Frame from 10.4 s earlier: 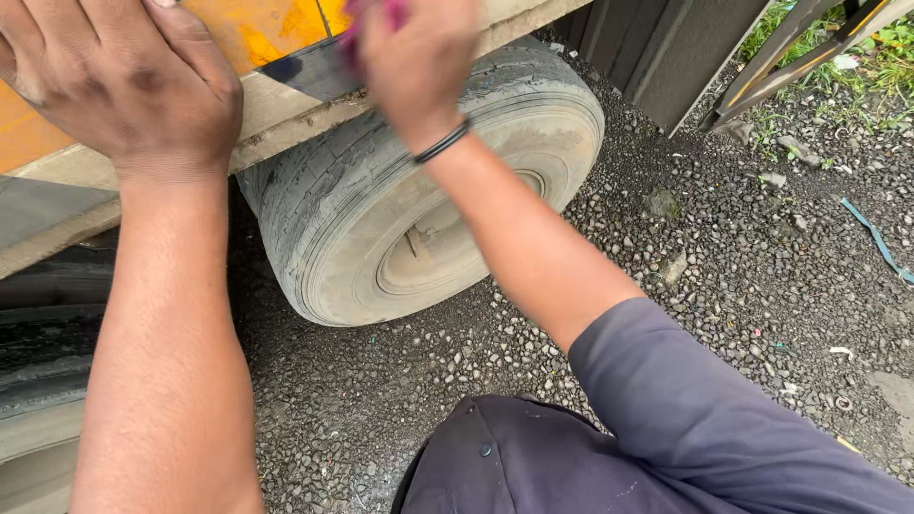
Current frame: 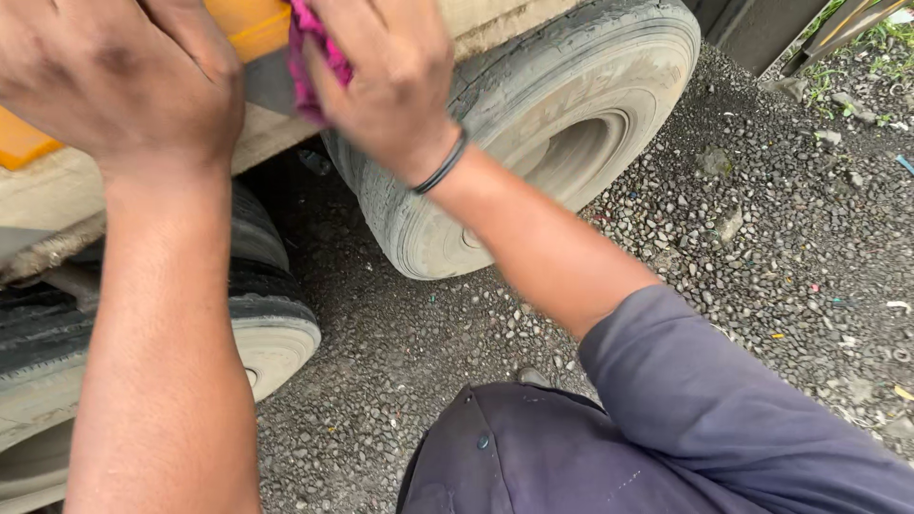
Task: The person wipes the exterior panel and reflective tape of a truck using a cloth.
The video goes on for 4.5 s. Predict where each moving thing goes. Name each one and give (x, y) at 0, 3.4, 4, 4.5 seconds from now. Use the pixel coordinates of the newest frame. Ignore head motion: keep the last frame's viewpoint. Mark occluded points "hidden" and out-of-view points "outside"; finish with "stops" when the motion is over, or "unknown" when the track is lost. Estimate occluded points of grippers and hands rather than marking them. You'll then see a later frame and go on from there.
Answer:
magenta cleaning cloth: (314, 57) hidden hidden (316, 0)

